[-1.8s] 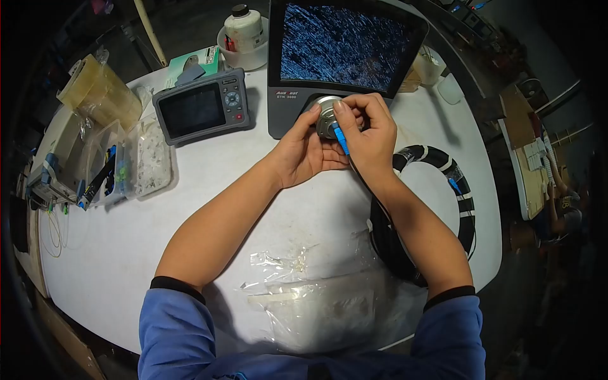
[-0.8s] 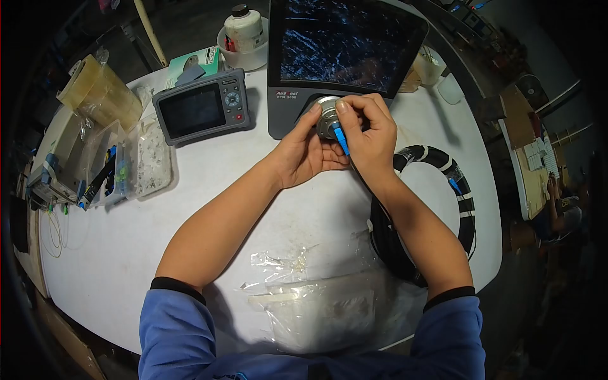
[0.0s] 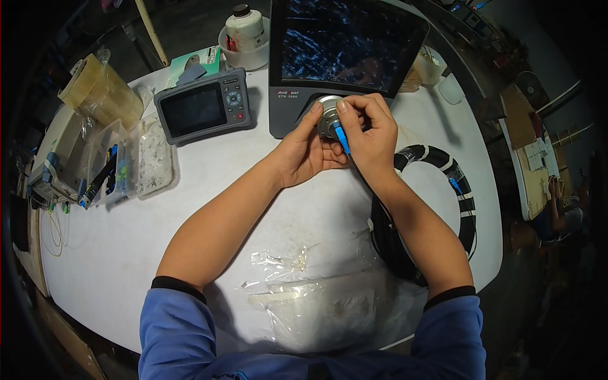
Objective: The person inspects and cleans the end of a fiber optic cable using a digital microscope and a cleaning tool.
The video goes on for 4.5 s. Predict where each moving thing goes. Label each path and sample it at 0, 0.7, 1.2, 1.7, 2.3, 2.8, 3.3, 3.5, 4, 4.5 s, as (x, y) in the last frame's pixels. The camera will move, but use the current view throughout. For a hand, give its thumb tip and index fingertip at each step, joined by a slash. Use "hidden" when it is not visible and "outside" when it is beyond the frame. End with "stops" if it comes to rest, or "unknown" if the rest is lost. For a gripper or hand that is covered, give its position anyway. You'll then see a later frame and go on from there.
right hand: (338, 105)/(340, 104) (333, 107)/(340, 104) (337, 106)/(337, 101) (339, 105)/(337, 100) (339, 104)/(337, 100) (338, 106)/(337, 100) (335, 105)/(338, 102) (337, 104)/(337, 101) (337, 104)/(338, 101) (372, 136)/(370, 128)

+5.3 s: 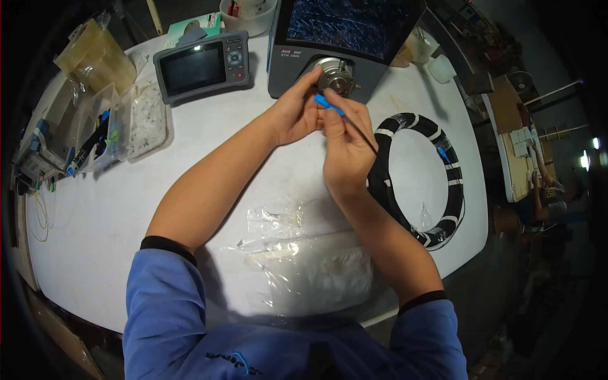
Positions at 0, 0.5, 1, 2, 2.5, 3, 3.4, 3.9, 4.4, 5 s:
blue connector end of black fiber optic cable: (326, 104) (348, 257) (356, 260) (352, 261) (353, 259) (351, 259) (348, 260) (348, 259) stops
left hand: (315, 65)/(345, 85) (313, 61)/(342, 97) stops
right hand: (332, 111)/(328, 89) (348, 257)/(344, 246) (354, 260)/(358, 253) (350, 262)/(356, 256) (351, 261)/(357, 253) (349, 261)/(355, 254) (347, 260)/(353, 255) (347, 259)/(353, 254) (341, 260)/(350, 254) (341, 258)/(348, 253)

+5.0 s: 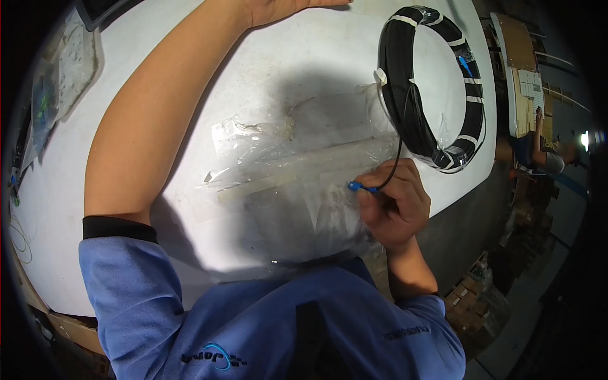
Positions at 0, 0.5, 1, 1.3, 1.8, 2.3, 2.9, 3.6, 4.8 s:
blue connector end of black fiber optic cable: (358, 186) (363, 182) (367, 185) (370, 181) (369, 186) (372, 183) (377, 180) stops
right hand: (356, 185)/(366, 178) (363, 181)/(371, 176) (365, 183)/(373, 178) (369, 179)/(378, 175) (370, 184)/(378, 180) (376, 182)/(383, 179) (376, 176)/(387, 180) (386, 177)/(396, 180) (380, 178)/(389, 178)

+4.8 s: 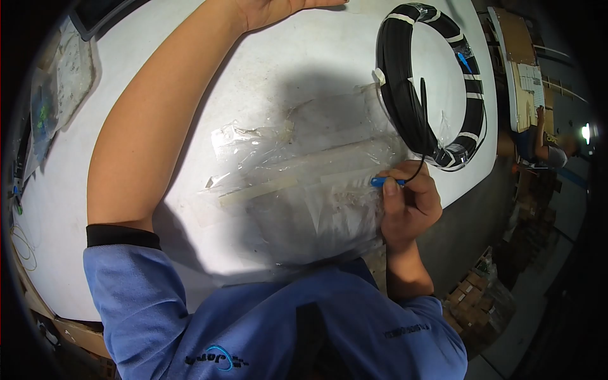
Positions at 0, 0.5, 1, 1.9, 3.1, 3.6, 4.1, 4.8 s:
blue connector end of black fiber optic cable: (381, 181) (401, 213) (384, 187) (375, 179) (378, 177) (377, 179) (373, 182) (364, 184)
right hand: (381, 178)/(390, 179) (401, 213)/(401, 191) (373, 202)/(388, 186) (368, 180)/(386, 181) (376, 173)/(392, 177) (372, 177)/(390, 179) (367, 181)/(384, 181) (360, 184)/(378, 181)

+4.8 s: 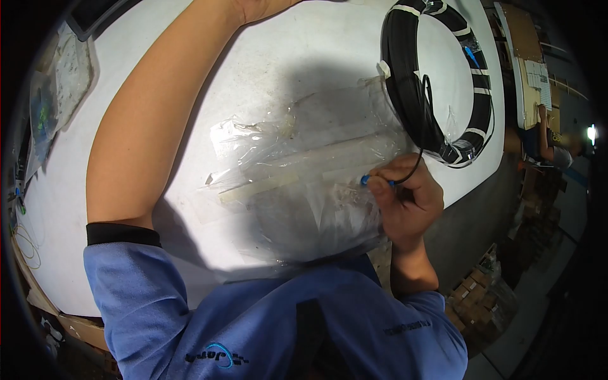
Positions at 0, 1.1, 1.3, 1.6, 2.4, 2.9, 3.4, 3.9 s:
blue connector end of black fiber optic cable: (369, 180) (364, 179) (365, 183) (363, 182) (354, 184) stops
right hand: (364, 180)/(383, 178) (358, 182)/(377, 179) (356, 184)/(374, 180) (355, 184)/(373, 180) (349, 186)/(367, 180) (346, 187)/(365, 180) (345, 191)/(362, 183) (344, 194)/(360, 184)

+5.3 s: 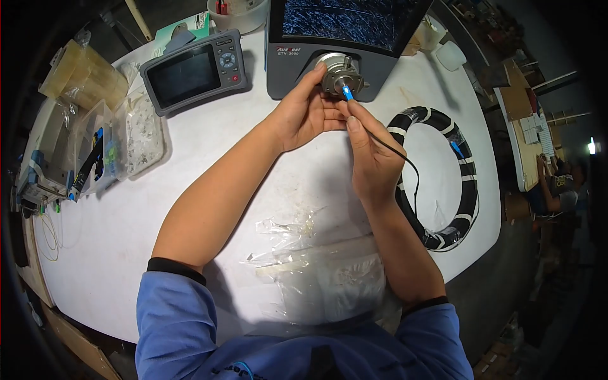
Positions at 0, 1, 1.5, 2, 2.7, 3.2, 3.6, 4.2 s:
left hand: (319, 62)/(351, 82) (317, 61)/(354, 84) (316, 58)/(350, 75) (314, 60)/(348, 76) (315, 62)/(346, 77) (313, 79)/(308, 70) (350, 109)/(340, 68) (351, 110)/(338, 69)
right hand: (351, 122)/(348, 104) (336, 103)/(366, 75) (317, 84)/(357, 68) (317, 85)/(354, 67) (319, 87)/(354, 67) (318, 88)/(356, 63) stops

